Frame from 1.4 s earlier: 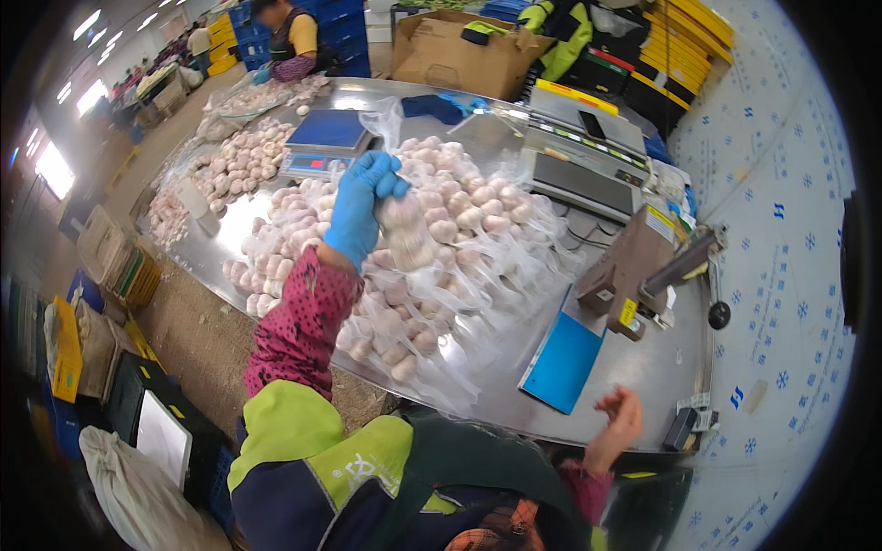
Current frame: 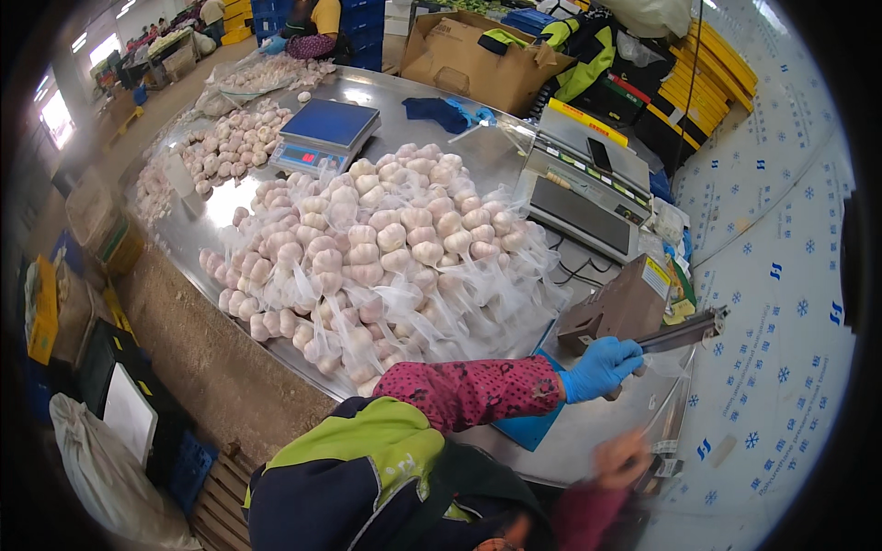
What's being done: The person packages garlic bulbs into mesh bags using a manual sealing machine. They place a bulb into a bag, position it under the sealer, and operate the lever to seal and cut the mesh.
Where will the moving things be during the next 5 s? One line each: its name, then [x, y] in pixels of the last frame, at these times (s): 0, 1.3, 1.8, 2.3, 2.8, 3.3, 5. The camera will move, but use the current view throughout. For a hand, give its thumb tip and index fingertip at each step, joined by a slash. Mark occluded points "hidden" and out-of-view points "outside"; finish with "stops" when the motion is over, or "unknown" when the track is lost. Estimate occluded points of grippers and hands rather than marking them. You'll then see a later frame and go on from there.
sealer lever with black knob: [630, 459] [702, 392] [702, 392] [702, 392] [702, 392] [702, 392] [590, 476]
mesh bag of garlic: hidden hidden [297, 265] [373, 300] [591, 462] [597, 491] [615, 377]
left hand: [639, 363]/[638, 367] [329, 289]/[345, 272] [284, 239]/[294, 227] [343, 203]/[338, 245] [632, 409]/[606, 438] [640, 491]/[610, 499] [639, 357]/[632, 362]
right hand: [646, 438]/[628, 451] outside/[628, 549] [628, 471]/[631, 457] [562, 421]/[552, 403] [605, 476]/[591, 432] [590, 471]/[590, 456] [608, 455]/[595, 465]

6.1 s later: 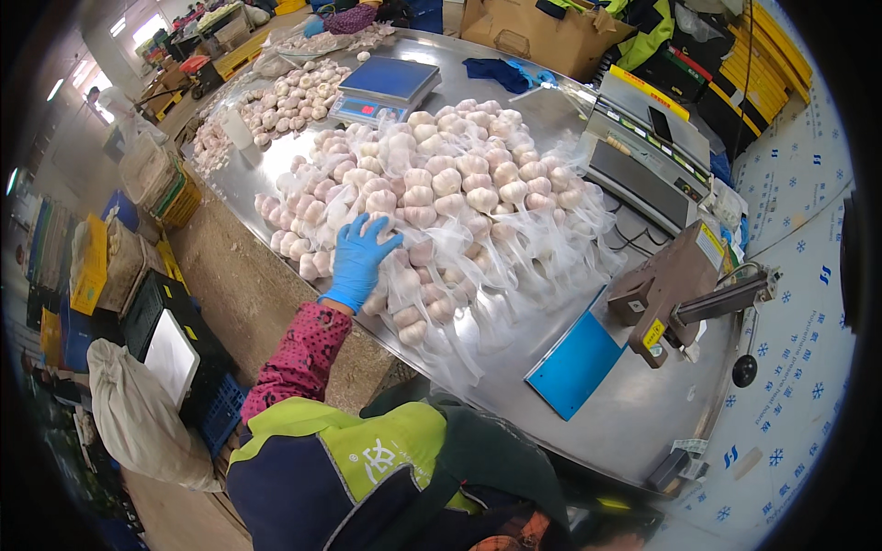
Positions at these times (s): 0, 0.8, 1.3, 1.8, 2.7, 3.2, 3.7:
mesh bag of garlic: hidden [476, 276] [627, 417] [652, 357] [630, 350] hidden hidden
left hand: [387, 250]/[402, 240] [457, 182]/[463, 218] [681, 372]/[671, 386] [693, 347]/[684, 352] [686, 393]/[683, 388] [444, 221]/[438, 202] [371, 179]/[372, 185]
right hand: [643, 545]/[645, 534] [608, 384]/[594, 358] [619, 415]/[649, 384] [736, 384]/[721, 369] [679, 400]/[682, 384] [658, 530]/[665, 519] [661, 467]/[669, 452]

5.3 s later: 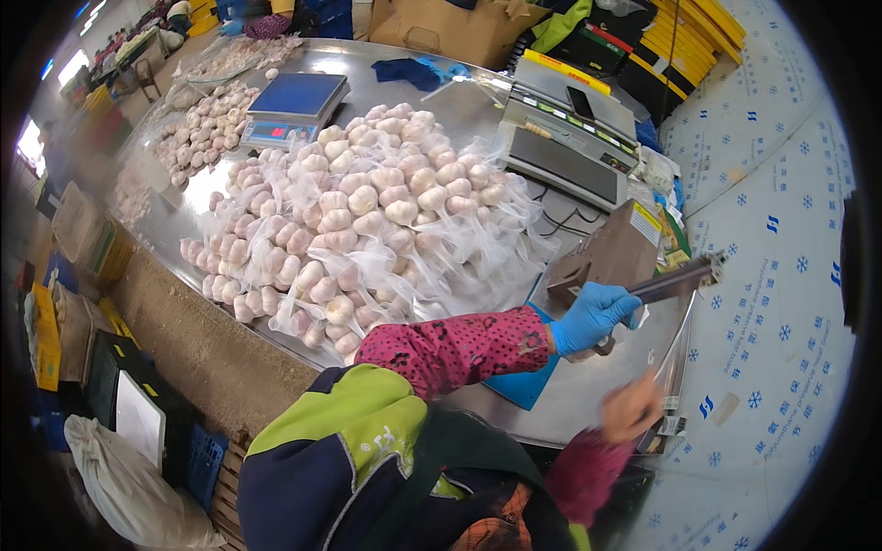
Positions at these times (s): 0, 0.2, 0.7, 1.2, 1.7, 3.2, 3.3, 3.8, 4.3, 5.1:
sealer lever with black knob: [642, 401] [559, 435] [701, 343] [701, 343] [701, 343] [676, 372] [591, 432] [700, 344] stops
mesh bag of garlic: [586, 346] [592, 348] [606, 422] hidden hidden hidden hidden hidden hidden hidden
mesh bag of garlic: hidden hidden hidden hidden [316, 215] [589, 347] [606, 338] [587, 336] hidden hidden
left hand: [636, 301]/[632, 322] [642, 303]/[634, 324] [646, 427]/[649, 423] [347, 255]/[355, 240] [298, 175]/[311, 181] [629, 309]/[626, 307] [631, 314]/[627, 311] [642, 364]/[646, 358] [383, 245]/[394, 226] [350, 164]/[351, 176]
right hand: [655, 387]/[644, 372] [572, 425]/[562, 436] [627, 396]/[636, 387] [631, 516]/[631, 507] [611, 427]/[604, 413] [667, 348]/[677, 361] [609, 420]/[595, 424] [634, 370]/[640, 353] [644, 520]/[641, 513] [569, 385]/[560, 370]

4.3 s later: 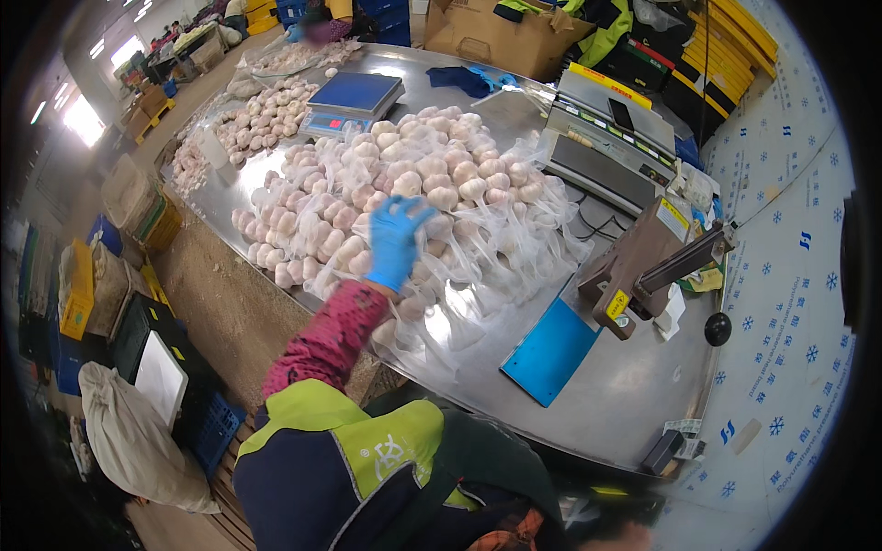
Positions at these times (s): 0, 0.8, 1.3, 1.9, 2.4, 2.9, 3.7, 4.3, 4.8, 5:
sealer lever with black knob: [717, 326] [717, 326] [717, 326] [717, 329] [722, 328] [691, 366] [718, 325] stops
mesh bag of garlic: hidden [418, 203] [596, 391] [611, 352] [623, 338] [614, 328] [621, 368] hidden hidden hidden
mesh bag of garlic: hidden hidden hidden hidden hidden hidden hidden hidden [483, 255] [555, 342]
left hand: [421, 226]/[432, 208] [395, 145]/[394, 155] [630, 335]/[629, 346] [654, 333]/[661, 330] [647, 324]/[654, 327] [643, 293]/[645, 302] [663, 385]/[673, 387] [452, 208]/[464, 198] [486, 177]/[482, 209] [583, 273]/[571, 306]
right hand: [650, 538]/[648, 531] [585, 369]/[579, 355] [583, 394]/[612, 366] [744, 326]/[721, 318] [736, 297]/[729, 316] [686, 353]/[680, 348] [640, 385]/[646, 375] [625, 519]/[633, 511] [553, 344]/[564, 322] [552, 339]/[561, 323]

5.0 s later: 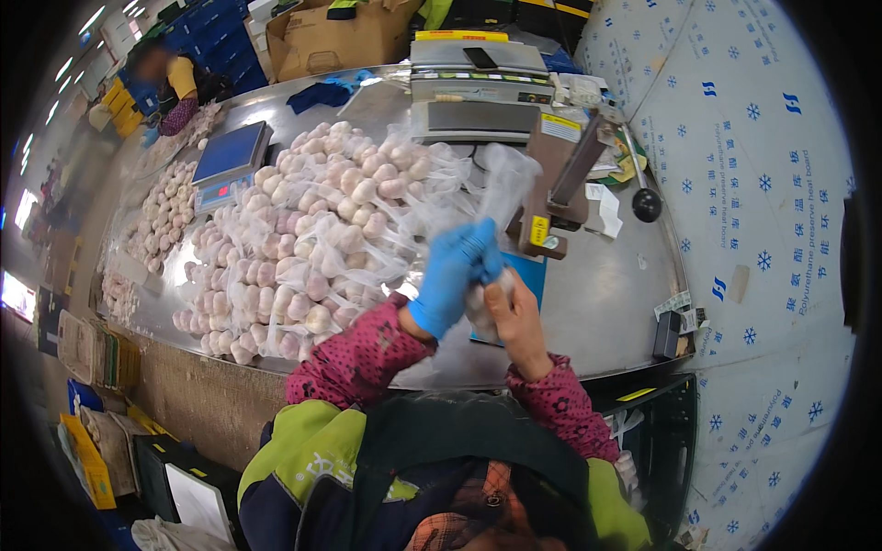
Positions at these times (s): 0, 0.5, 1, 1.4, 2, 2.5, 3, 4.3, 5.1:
sealer lever with black knob: [646, 204] [646, 204] [639, 234] [582, 339] [645, 203] [645, 203] [645, 203] [559, 354] [639, 198]
mesh bag of garlic: [489, 296] [579, 265] [548, 243] [565, 242] [656, 350] hidden hidden hidden hidden
mesh bag of garlic: hidden hidden hidden hidden hidden [339, 187] [458, 278] [557, 233] [655, 346]
left hand: [479, 222]/[484, 256] [601, 247]/[597, 243] [570, 210]/[564, 230] [585, 231]/[576, 233] [440, 218]/[446, 202] [332, 170]/[342, 171] [439, 198]/[440, 233] [570, 215]/[567, 227] [494, 232]/[506, 218]
right hand: [487, 294]/[490, 275] [593, 266]/[595, 264] [638, 223]/[633, 244] [603, 317]/[587, 333] [680, 363]/[663, 357] [637, 372]/[637, 358] [473, 286]/[479, 264] [568, 345]/[565, 359] [680, 360]/[672, 351]

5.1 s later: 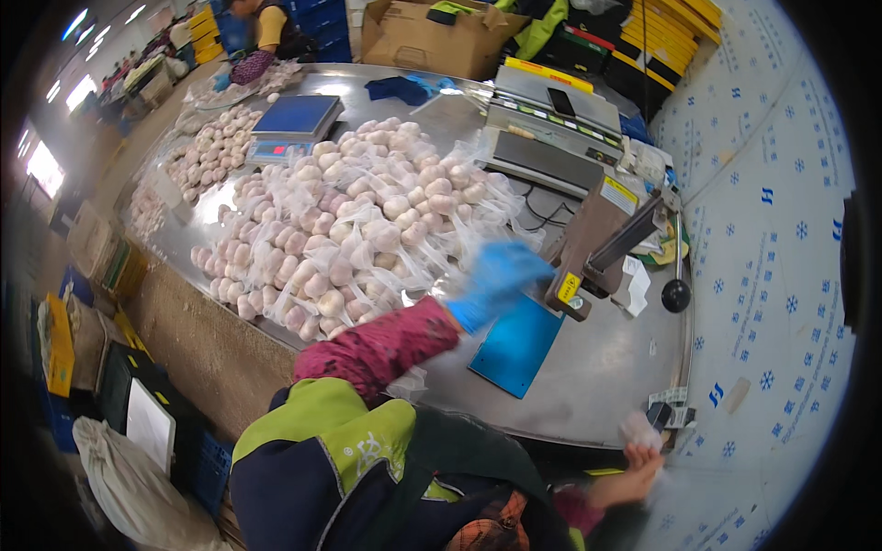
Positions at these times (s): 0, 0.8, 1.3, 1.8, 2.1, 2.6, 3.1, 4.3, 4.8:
sealer lever with black knob: [675, 293] [675, 293] [675, 293] [675, 293] [675, 293] [556, 415] [677, 292] stops
mesh bag of garlic: hidden [445, 218] [546, 366] [587, 336] [581, 320] [575, 292] [603, 363] hidden hidden
mesh bag of garlic: hidden hidden hidden hidden hidden hidden hidden [435, 192] [550, 338]
left hand: [532, 280]/[548, 270] [429, 160]/[439, 174] [585, 328]/[576, 331] [629, 314]/[634, 315] [608, 304]/[614, 299] [600, 270]/[609, 268] [620, 350]/[627, 348] [433, 142]/[447, 151] [576, 277]/[580, 295]
right hand: [658, 456]/[653, 445] [558, 353]/[542, 338] [572, 363]/[548, 344] [605, 339]/[590, 325] [646, 330]/[634, 322] [578, 401]/[566, 415] [607, 353]/[609, 341] [561, 367]/[550, 352] [567, 362]/[558, 330]

